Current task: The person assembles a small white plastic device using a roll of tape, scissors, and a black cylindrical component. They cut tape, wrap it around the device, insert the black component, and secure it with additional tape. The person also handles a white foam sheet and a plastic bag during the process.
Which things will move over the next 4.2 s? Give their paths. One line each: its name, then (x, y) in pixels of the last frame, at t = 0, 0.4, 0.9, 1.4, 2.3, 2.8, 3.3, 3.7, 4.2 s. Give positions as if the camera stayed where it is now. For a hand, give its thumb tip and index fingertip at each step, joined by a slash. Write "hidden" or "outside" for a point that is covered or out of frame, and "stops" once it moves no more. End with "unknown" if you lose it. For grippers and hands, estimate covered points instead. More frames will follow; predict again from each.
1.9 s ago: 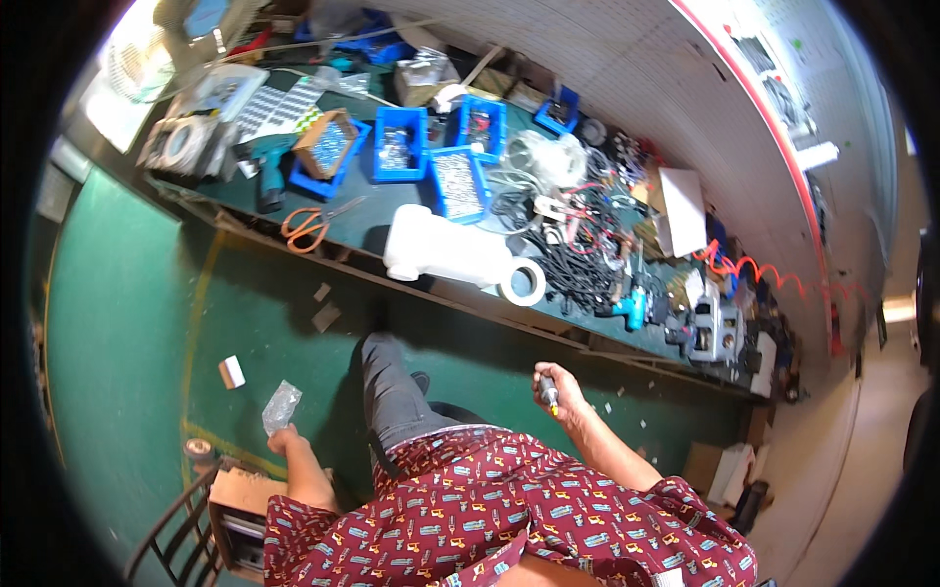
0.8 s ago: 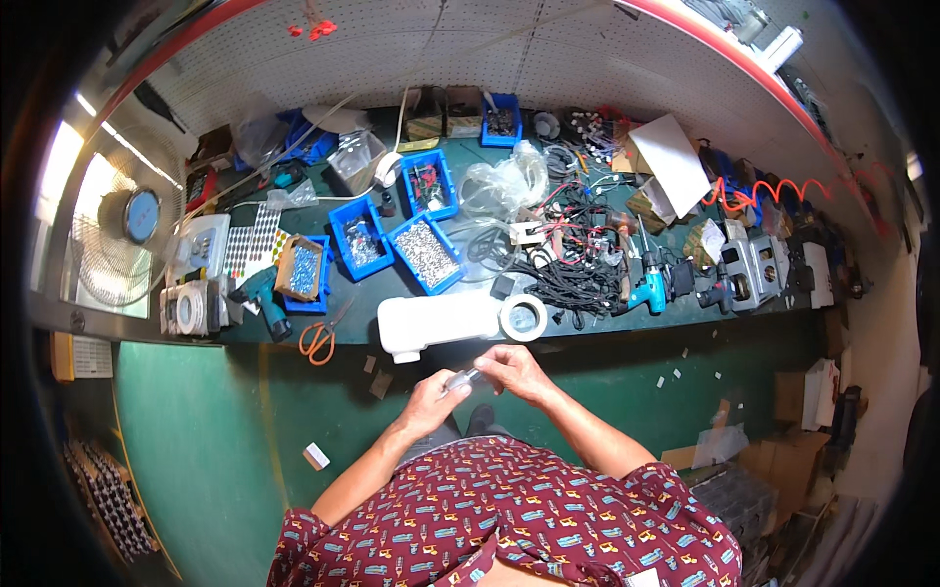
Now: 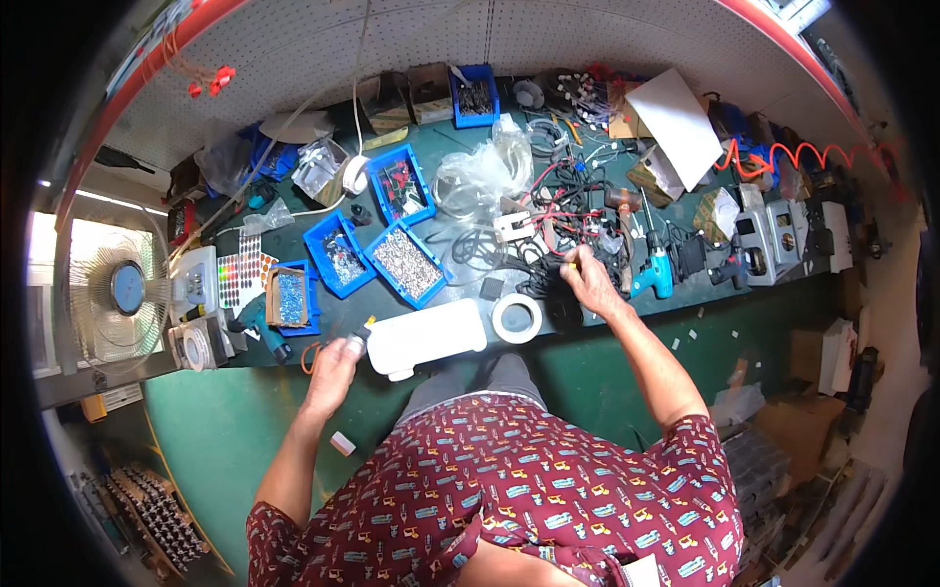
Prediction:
small cylindrical pump with yellow tip: (357, 342) (414, 290) (439, 280) (442, 305) (472, 329) (477, 275) (481, 325) (490, 336) (470, 311)
black ribbed rubber sleeve: (491, 289) (493, 287) (492, 282) (479, 298) (497, 324) (482, 279) (474, 325) (479, 334) (465, 318)
left hand: (367, 350)/(365, 351) (425, 306)/(413, 288) (459, 280)/(450, 261) (452, 325)/(437, 306) (480, 348)/(457, 331) (477, 306)/(450, 287) (486, 345)/(459, 316) (492, 358)/(464, 326) (492, 335)/(476, 304)
right hand: (559, 279)/(562, 262) (490, 303)/(495, 278) (483, 296)/(475, 259) (489, 299)/(468, 273) (503, 278)/(468, 308) (503, 248)/(466, 264) (493, 286)/(473, 279) (506, 290)/(491, 302) (476, 290)/(495, 293)

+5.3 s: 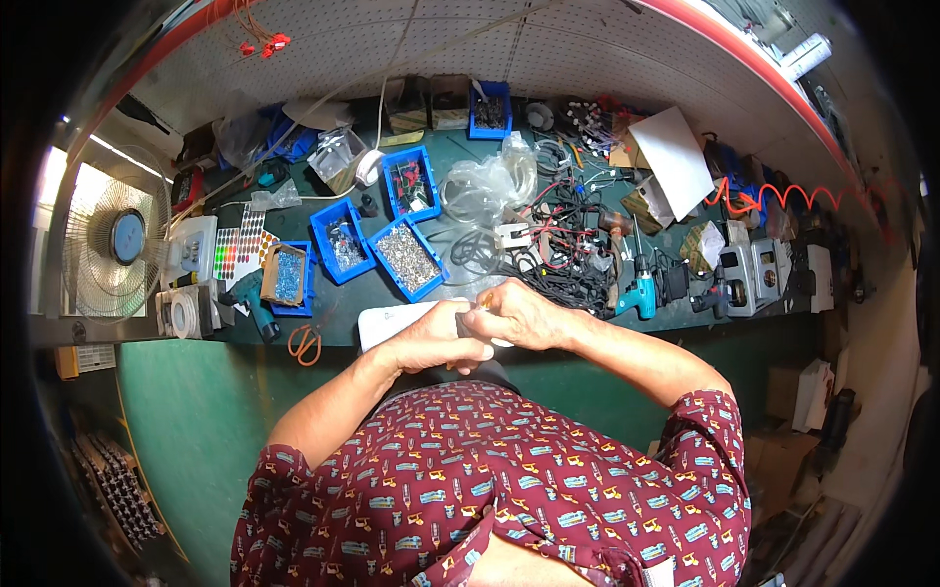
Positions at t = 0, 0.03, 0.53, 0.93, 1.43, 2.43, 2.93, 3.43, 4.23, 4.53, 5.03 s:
small cylindrical pump with yellow tip: (473, 320) (473, 320) (453, 328) (454, 322) (449, 342) (521, 318) (510, 314) (507, 317) stops
black ribbed rubber sleeve: (472, 323) (472, 323) (457, 321) (460, 324) (452, 342) (527, 320) (513, 313) (510, 318) stops
orange-handled scissors: (307, 340) (307, 340) (307, 340) (307, 340) (307, 340) (307, 340) (307, 340) (315, 341) (393, 320) (439, 308) (545, 287)
white foam sheet: (673, 161) (673, 161) (673, 161) (673, 161) (673, 161) (673, 161) (673, 161) (673, 161) (660, 160) (666, 159) (627, 161)
left hand: (487, 353)/(488, 338) (486, 356)/(488, 340) (423, 271)/(478, 315) (442, 329)/(447, 336) (435, 342)/(438, 346) (405, 324)/(405, 319) (347, 347)/(347, 346) (311, 350)/(304, 335) (300, 361)/(295, 362) (426, 319)/(418, 295) (539, 310)/(539, 287)
right hand: (469, 317)/(489, 325) (470, 318)/(490, 327) (459, 294)/(462, 301) (464, 318)/(468, 308) (452, 363)/(451, 328) (522, 330)/(539, 318) (515, 328)/(529, 300) (511, 335)/(523, 310) (663, 207)/(673, 218) (658, 202)/(657, 199) (611, 238)/(610, 229)

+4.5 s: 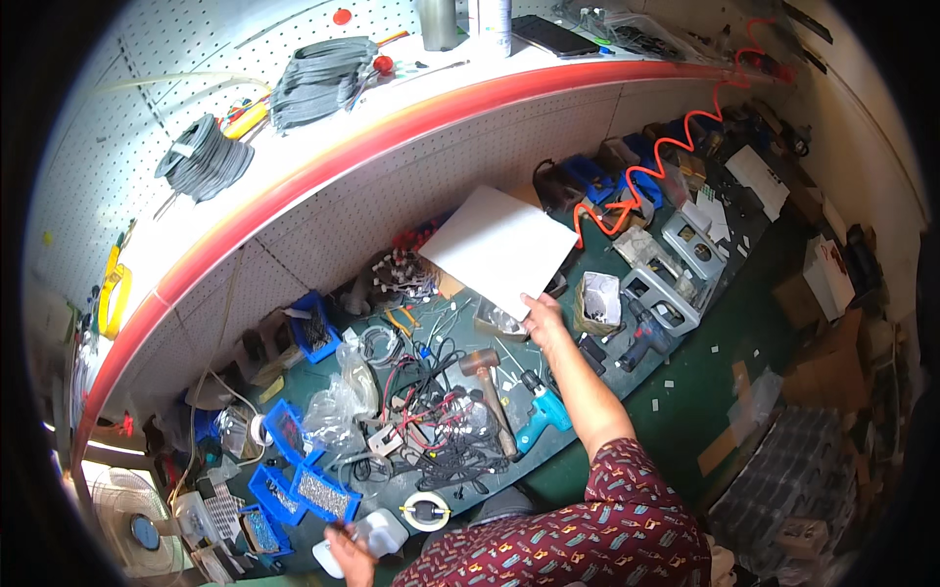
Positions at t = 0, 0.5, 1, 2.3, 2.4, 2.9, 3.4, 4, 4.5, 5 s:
orange-handled scissors: (350, 534) (418, 486) (416, 492) (408, 481) (409, 485) (400, 478) (397, 462) (392, 450) (374, 490) (379, 446)
white foam sheet: (499, 249) (416, 330) (445, 350) (442, 347) (436, 346) (449, 341) (451, 331) (442, 337) (409, 300) (386, 323)
left hand: (356, 536)/(340, 521) (434, 499)/(431, 473) (432, 505)/(425, 477) (421, 495)/(422, 477) (424, 498)/(427, 480) (415, 488)/(421, 478) (410, 473)/(406, 465) (402, 466)/(401, 473) (382, 507)/(375, 482) (387, 467)/(383, 456)
right hand: (523, 296)/(522, 290) (455, 409)/(455, 396) (417, 443)/(422, 427) (414, 454)/(422, 431) (415, 456)/(421, 434) (420, 455)/(423, 438) (423, 454)/(425, 437) (433, 457)/(434, 432) (441, 420)/(446, 375) (434, 423)/(432, 389)

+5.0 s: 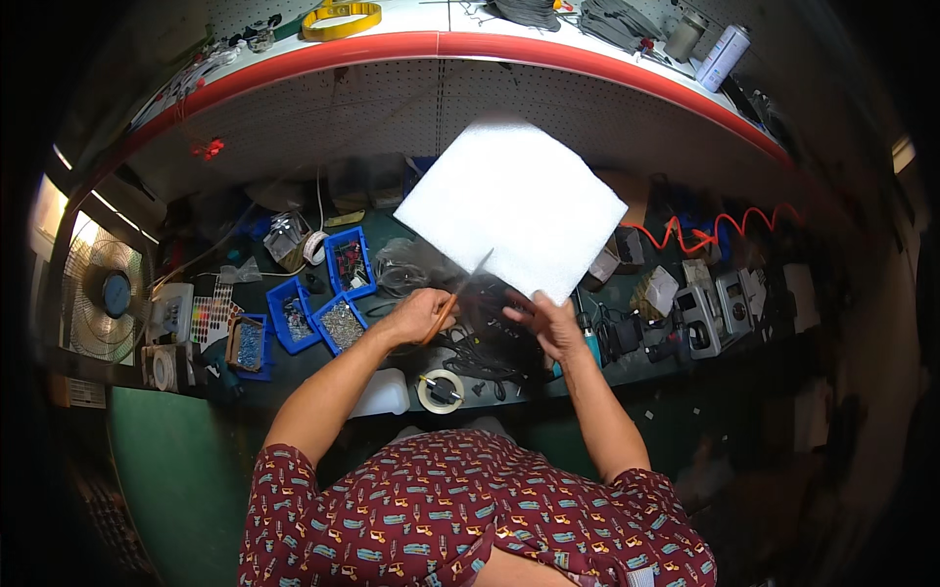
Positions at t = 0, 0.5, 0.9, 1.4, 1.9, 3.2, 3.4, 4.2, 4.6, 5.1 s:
small cylindrical pump with yellow tip: (441, 390) (441, 390) (441, 390) (441, 391) (399, 374) (434, 358) stops
black ribbed rubber sleeve: (442, 390) (442, 390) (442, 390) (441, 390) (403, 370) (438, 356) (437, 356) stops
orange-handled scissors: (451, 302) (472, 305) (462, 278) (472, 284) stops
white foam sheet: (510, 208) (556, 229) (455, 217) stops
narrow white foam strip: hidden hidden (529, 360) (508, 388) (440, 397) (437, 376) stops
left hand: (454, 321)/(450, 313) (476, 323)/(482, 320) (457, 285)/(444, 270) (430, 400)/(435, 380) (395, 376)/(405, 354) (399, 331)/(403, 323) (394, 336)/(398, 327) (308, 414)/(307, 409) (316, 408)/(317, 403) (323, 401)/(322, 395)
right hand: (537, 292)/(533, 272) (517, 279)/(520, 266) (522, 353)/(523, 358) (503, 375)/(497, 373) (420, 378)/(413, 375) (445, 366)/(441, 350) (429, 320)/(418, 326) (409, 352)/(415, 353) (427, 374)/(428, 376) (434, 392)/(433, 388)

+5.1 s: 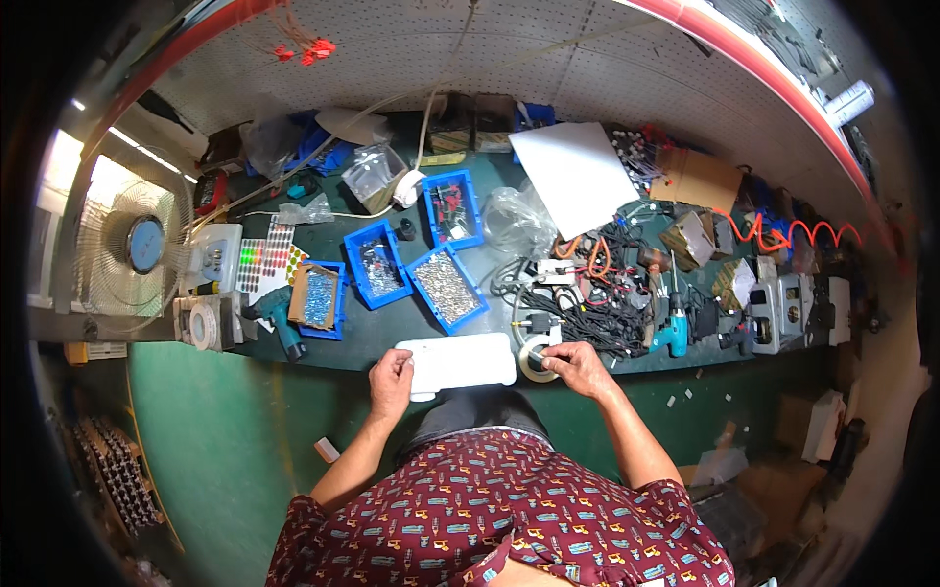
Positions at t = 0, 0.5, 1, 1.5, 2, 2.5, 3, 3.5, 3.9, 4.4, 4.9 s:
small dark glue bottle: (405, 229) (405, 229) (403, 233) (467, 316) (478, 326) (466, 331) (427, 329) (358, 340) (367, 334) (401, 338) (428, 345)
short thin clear tube: hidden hidden hidden (513, 313) (510, 317) (494, 320) (482, 334) (473, 346) (465, 345) (459, 324) (458, 326)
left hand: (410, 363)/(408, 357) (406, 300)/(394, 285) (414, 239)/(401, 226) (474, 334)/(468, 304) (475, 344)/(481, 309) (459, 350)/(468, 313) (439, 339)/(433, 311) (372, 341)/(356, 328) (377, 339)/(362, 323) (413, 348)/(403, 322) (435, 357)/(430, 331)
right hand: (546, 362)/(542, 356) (540, 356)/(536, 352) (542, 348)/(536, 342) (521, 317)/(510, 314) (524, 323)/(511, 319) (508, 327)/(497, 324) (511, 330)/(501, 324) (480, 354)/(472, 349) (471, 352)/(463, 348) (467, 322)/(464, 331) (468, 321)/(464, 331)

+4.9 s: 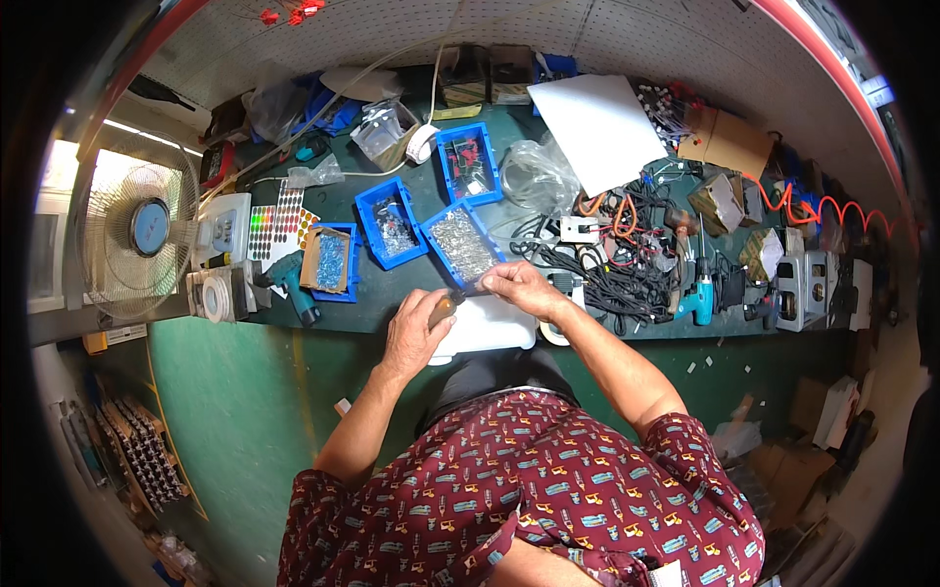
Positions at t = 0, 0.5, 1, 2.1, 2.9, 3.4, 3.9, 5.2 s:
small dark glue bottle: (442, 308) (441, 311) (389, 297) (384, 281) stops
short thin clear tube: (474, 288) (472, 291) (478, 296) (456, 306) (453, 312) (449, 314) (457, 311) (451, 316)
left hand: (450, 321)/(444, 294) (448, 327)/(442, 298) (400, 305)/(387, 283) (430, 300)/(427, 296) (433, 303)/(429, 301) (436, 305)/(431, 302) (432, 303)/(428, 299) (437, 312)/(433, 304)
right hand: (485, 282)/(481, 292) (484, 288)/(480, 295) (484, 300)/(483, 304) (464, 312)/(461, 308) (461, 317)/(461, 315) stops

